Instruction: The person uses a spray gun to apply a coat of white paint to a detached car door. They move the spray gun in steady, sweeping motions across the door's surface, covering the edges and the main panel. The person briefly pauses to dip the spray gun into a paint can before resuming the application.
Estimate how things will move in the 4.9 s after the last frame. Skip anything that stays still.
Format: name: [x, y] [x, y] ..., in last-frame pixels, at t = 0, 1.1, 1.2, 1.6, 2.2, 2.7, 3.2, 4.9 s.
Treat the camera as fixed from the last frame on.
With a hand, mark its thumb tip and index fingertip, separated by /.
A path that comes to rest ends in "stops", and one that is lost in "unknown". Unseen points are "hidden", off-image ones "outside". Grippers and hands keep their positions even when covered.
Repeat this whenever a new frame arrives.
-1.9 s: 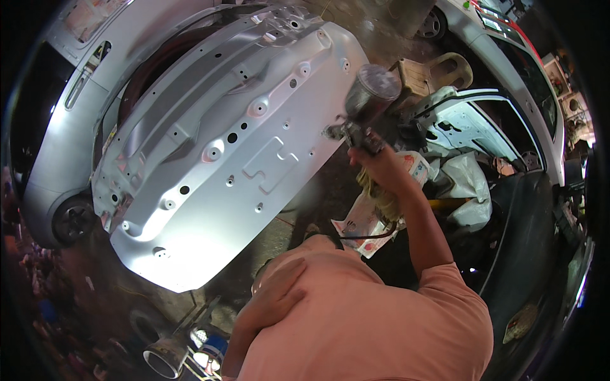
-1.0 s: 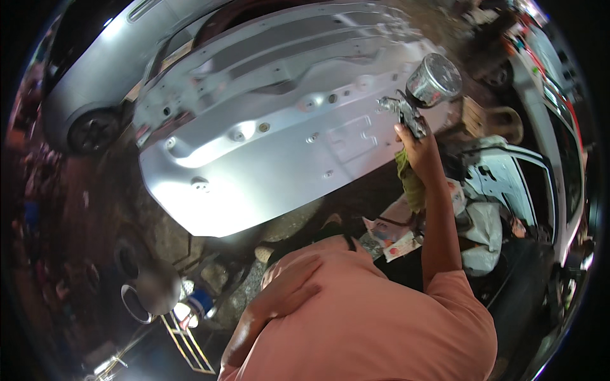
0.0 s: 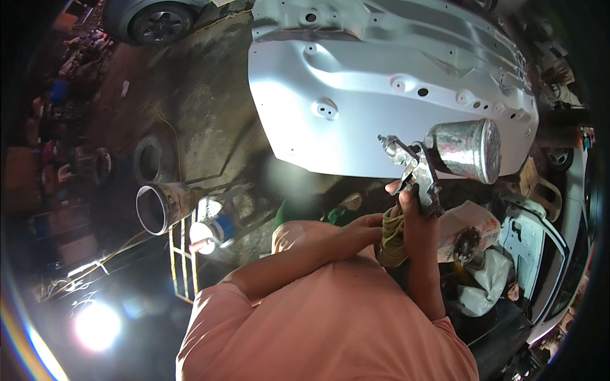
metal spray gun with paint cup: [434, 162] [300, 140] [318, 156] [363, 215] [334, 229] [320, 224] [438, 249] [317, 249]
left hand: [394, 232]/[403, 227] [264, 277]/[277, 272] [260, 277]/[273, 271] [248, 264]/[259, 257] [238, 264]/[248, 260] stops
right hand: [405, 192]/[400, 188] [268, 173]/[285, 159] [283, 181]/[300, 169] [317, 222]/[342, 218] [297, 235]/[318, 232] [288, 238]/[312, 231] [406, 241]/[419, 243] [292, 251]/[296, 249]

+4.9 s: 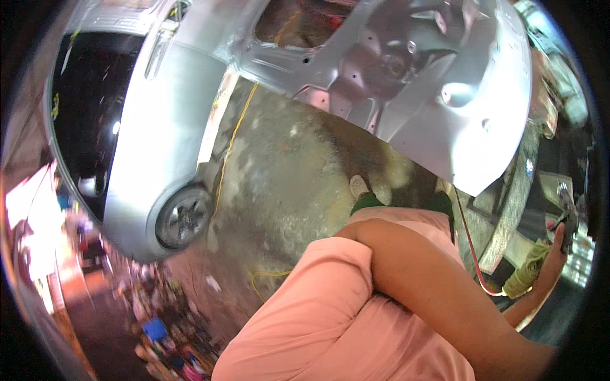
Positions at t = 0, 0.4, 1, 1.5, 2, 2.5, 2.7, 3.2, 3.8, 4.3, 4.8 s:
metal spray gun with paint cup: [566, 211] [539, 209] [494, 253] [441, 225] [470, 281] [351, 364] [315, 349] [358, 336] [508, 306] [498, 271] [494, 273]
right hand: [562, 228]/[554, 226] [516, 222]/[506, 230] [466, 251]/[459, 254] [399, 235]/[411, 233] [444, 266]/[449, 262] [337, 343]/[349, 323] [300, 331]/[313, 319] [349, 323]/[353, 312] [514, 290]/[514, 288] [504, 260]/[500, 259] [498, 257]/[495, 256]

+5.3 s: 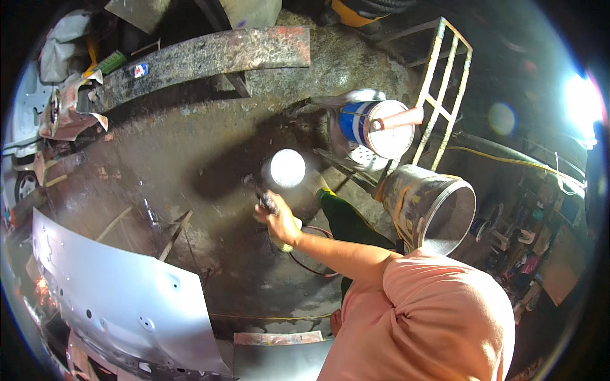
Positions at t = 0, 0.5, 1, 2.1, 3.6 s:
metal spray gun with paint cup: [275, 187] [374, 319] [516, 320] [469, 145] [485, 208]
left hand: [332, 303]/[331, 303] [331, 298]/[329, 295] [344, 307]/[340, 306] [405, 301]/[403, 302] [371, 306]/[365, 304]
right hand: [262, 210]/[264, 194] [340, 321]/[339, 304] [479, 289]/[489, 276] [426, 132]/[420, 121] [421, 293]/[418, 290]

